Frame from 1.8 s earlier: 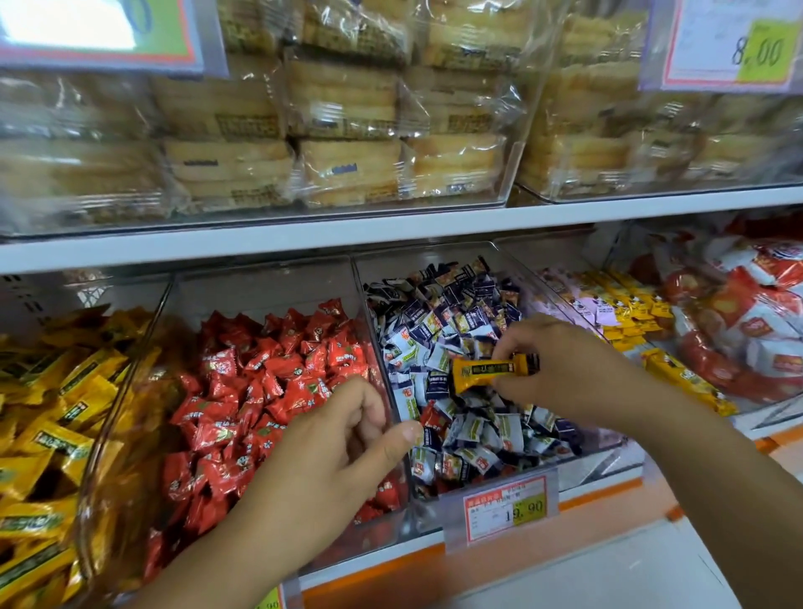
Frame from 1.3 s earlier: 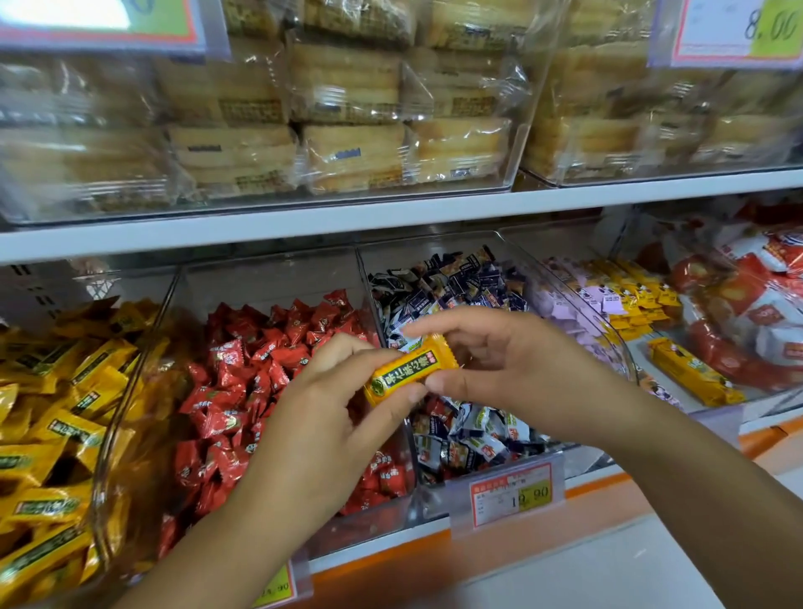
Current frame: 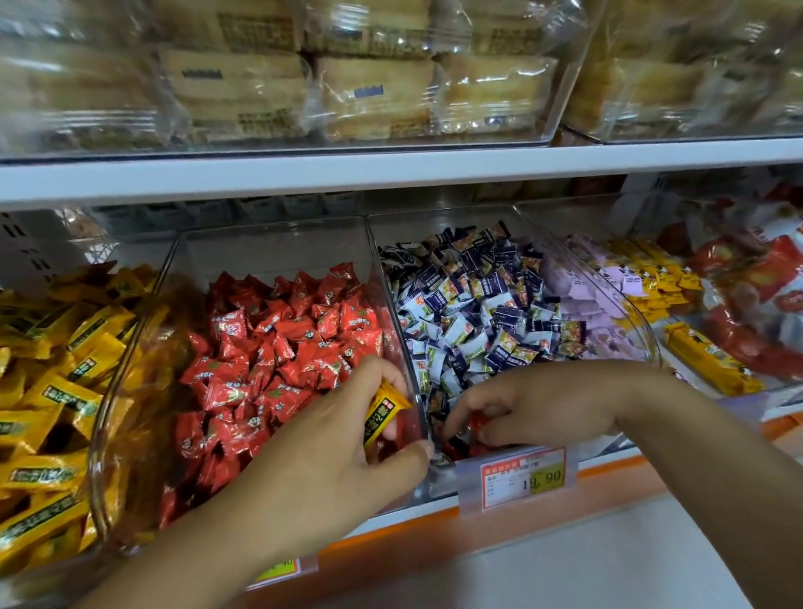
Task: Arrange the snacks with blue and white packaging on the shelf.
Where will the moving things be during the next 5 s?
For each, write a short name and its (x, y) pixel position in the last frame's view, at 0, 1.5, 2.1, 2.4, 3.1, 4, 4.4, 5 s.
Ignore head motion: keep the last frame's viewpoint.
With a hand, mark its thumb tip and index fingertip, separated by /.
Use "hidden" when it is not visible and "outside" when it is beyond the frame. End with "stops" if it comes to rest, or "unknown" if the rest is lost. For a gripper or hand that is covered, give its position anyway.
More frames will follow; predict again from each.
pair of red wrapped candies: (474, 429) (472, 368) (442, 300) (334, 280) hidden hidden hidden hidden
left hand: (437, 444)/(415, 399) (447, 451)/(415, 409) (448, 451)/(412, 418) (447, 447)/(406, 423) (452, 456)/(413, 422) (454, 450)/(412, 423) (456, 436)/(408, 421) (456, 439)/(410, 425)
right hand: (470, 429)/(436, 434) (460, 369)/(463, 373) (427, 303)/(423, 302) (325, 269)/(308, 252) (466, 432)/(441, 433) (418, 272)/(395, 247) (433, 458)/(401, 377) (474, 330)/(468, 319)

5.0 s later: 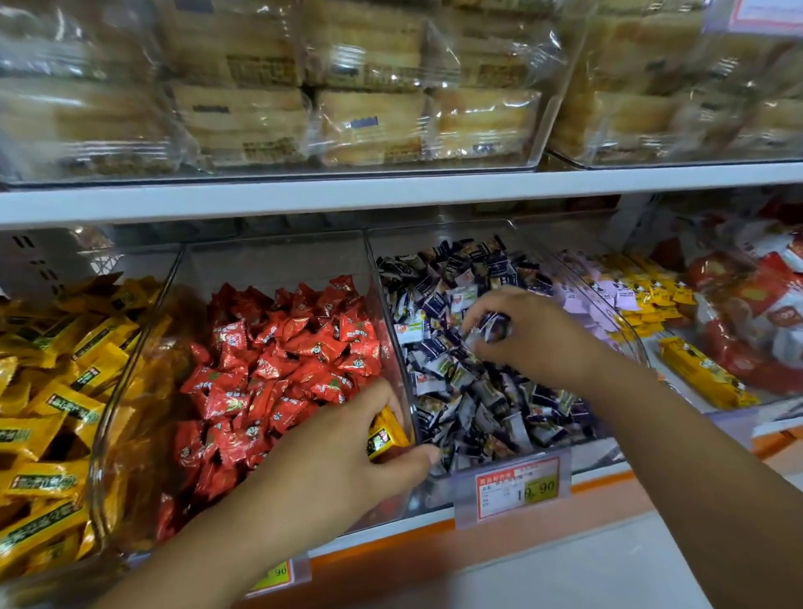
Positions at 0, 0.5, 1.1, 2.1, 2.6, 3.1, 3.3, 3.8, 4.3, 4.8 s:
left hand: (449, 450)/(404, 436) (447, 455)/(406, 436) (448, 455)/(399, 446) (445, 451)/(400, 443) (449, 452)/(397, 445) (451, 454)/(388, 441) (451, 451)/(394, 438) (450, 449)/(397, 439) (452, 450)/(404, 439) (451, 451)/(394, 443)
right hand: (469, 343)/(463, 331) (410, 386)/(393, 379) (409, 394)/(395, 369) (385, 303)/(367, 270) (474, 428)/(487, 312) (490, 381)/(478, 316) (409, 366)/(402, 371) (418, 371)/(389, 358) (455, 348)/(455, 352) (493, 368)/(502, 301)

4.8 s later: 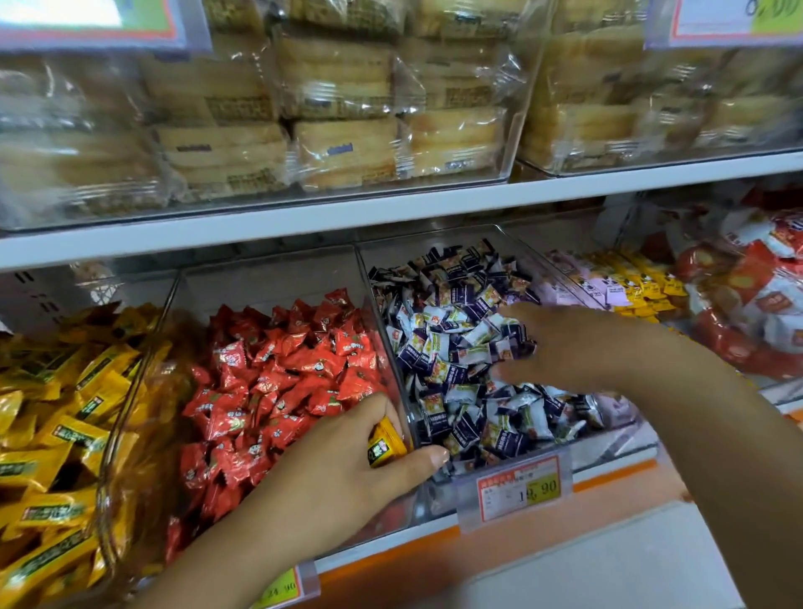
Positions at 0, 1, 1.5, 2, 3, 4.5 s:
yellow wrapped snack bar: (384, 445) (386, 447) (387, 448) (388, 447) (386, 447) (358, 401)
yellow wrapped snack bar: hidden hidden hidden hidden (462, 288) (475, 312)
handful of blue and white snack packets: (514, 339) (468, 302) hidden hidden hidden hidden
handful of blue and white snack packets: hidden hidden hidden (485, 363) (510, 290) hidden
left hand: (448, 456)/(394, 453) (448, 453)/(407, 445) (451, 456)/(398, 453) (454, 448)/(409, 452) (447, 452)/(398, 451) (412, 401)/(385, 391)
right hand: (488, 372)/(494, 305) (446, 319)/(453, 277) (512, 359)/(502, 353) (447, 381)/(488, 316) (476, 321)/(504, 289) (483, 322)/(472, 271)

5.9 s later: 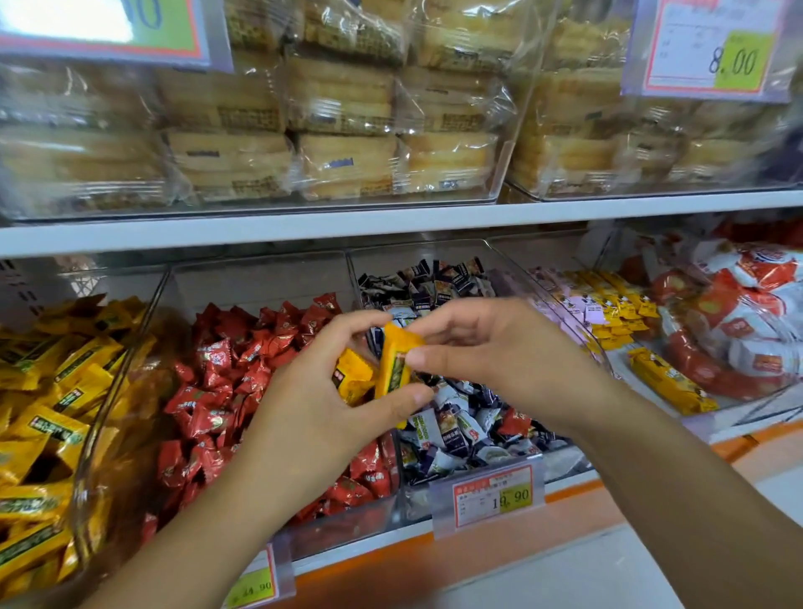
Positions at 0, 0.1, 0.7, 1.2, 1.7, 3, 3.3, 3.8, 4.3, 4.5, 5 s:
yellow wrapped snack bar: (353, 375) (341, 378) (342, 412) (346, 419) (347, 422) (228, 461) (133, 437) outside hidden hidden hidden
yellow wrapped snack bar: (397, 368) (371, 367) (358, 420) (363, 426) (363, 430) (250, 464) (161, 437) outside hidden hidden hidden
small bunch of red wrapped candies: (457, 361) (457, 361) (463, 355) (519, 420) (509, 416) (453, 359) (241, 356) hidden hidden hidden hidden
left hand: (431, 395)/(406, 320) (410, 378)/(400, 330) (415, 429)/(374, 408) (418, 438)/(375, 415) (417, 444)/(379, 422) (300, 466)/(265, 458) (223, 425)/(186, 424) outside (113, 344)/(107, 295) (150, 324)/(145, 282) (430, 430)/(371, 415)
right hand: (409, 356)/(398, 339) (436, 325)/(417, 315) (456, 367)/(454, 353) (534, 418)/(488, 415) (488, 424)/(475, 410) (457, 358)/(450, 340) (304, 345)/(291, 323) (183, 403)/(201, 347) (177, 389)/(181, 316) (265, 350)/(246, 316) (420, 434)/(399, 364)

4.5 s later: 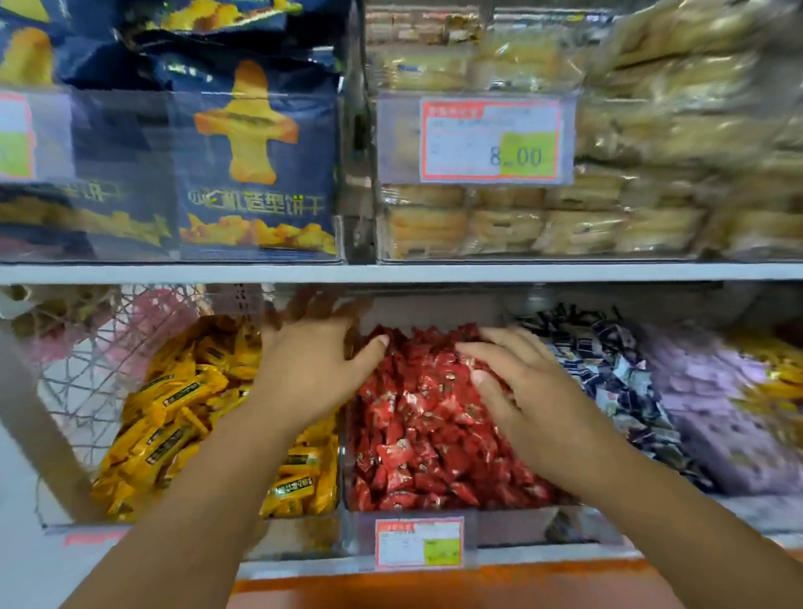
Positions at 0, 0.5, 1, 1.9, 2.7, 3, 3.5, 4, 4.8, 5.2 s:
handful of blue and white snack packets: hidden hidden hidden hidden (600, 459) (588, 451) (596, 436) (619, 341) hidden hidden
left hand: (386, 334)/(368, 303) (605, 452)/(544, 432) (605, 452)/(549, 437) (600, 453)/(549, 436) (603, 454)/(553, 442) (605, 454)/(556, 443) (600, 452)/(551, 443) (601, 455)/(551, 443) (606, 455)/(554, 444) (607, 452)/(553, 444)
right hand: (474, 363)/(450, 335) (584, 458)/(561, 392) (626, 396)/(603, 357) (608, 401)/(610, 369) (591, 499)/(569, 417) (583, 495)/(567, 408) (599, 472)/(572, 398) (583, 350)/(596, 319) (583, 501)/(551, 415) (571, 496)/(550, 414)

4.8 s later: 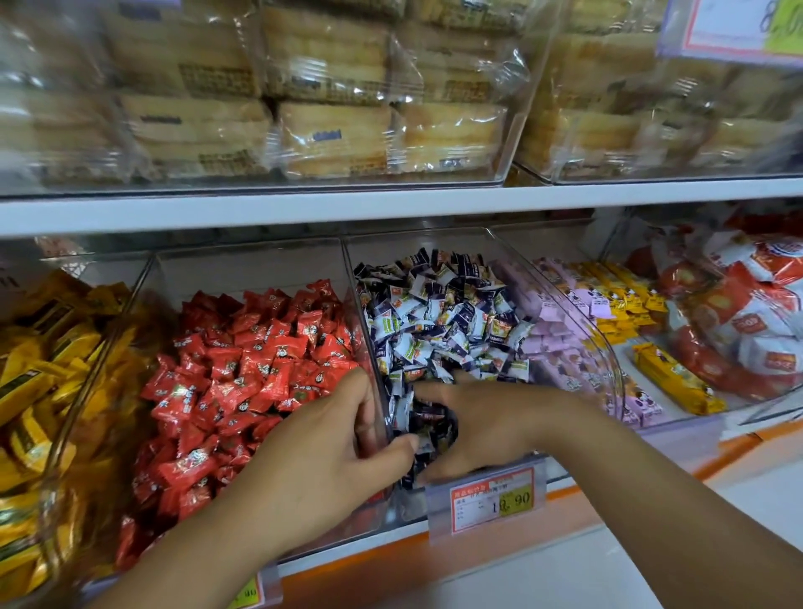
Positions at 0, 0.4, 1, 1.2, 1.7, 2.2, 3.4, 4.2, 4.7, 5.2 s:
red wrapped candy: hidden hidden hidden hidden hidden hidden (461, 326) (440, 381) (349, 334) hidden
handful of blue and white snack packets: (430, 427) (428, 424) (429, 381) (445, 309) hidden hidden hidden hidden hidden hidden
handful of blue and white snack packets: hidden hidden hidden hidden hidden (435, 451) (467, 288) hidden hidden hidden
left hand: (426, 435)/(373, 429) (428, 432)/(373, 428) (424, 439)/(373, 429) (423, 437)/(374, 428) (424, 441)/(374, 429) (425, 440)/(373, 427) (420, 441)/(373, 429) (422, 451)/(369, 431) (425, 454)/(363, 448) (423, 452)/(365, 453)
right hand: (417, 481)/(400, 380) (408, 475)/(402, 378) (425, 427)/(421, 347) (423, 341)/(449, 279) (474, 341)/(459, 328) (419, 480)/(401, 436) (445, 298)/(440, 262) (440, 385)/(442, 364) (372, 325)/(368, 282) (476, 450)/(453, 443)

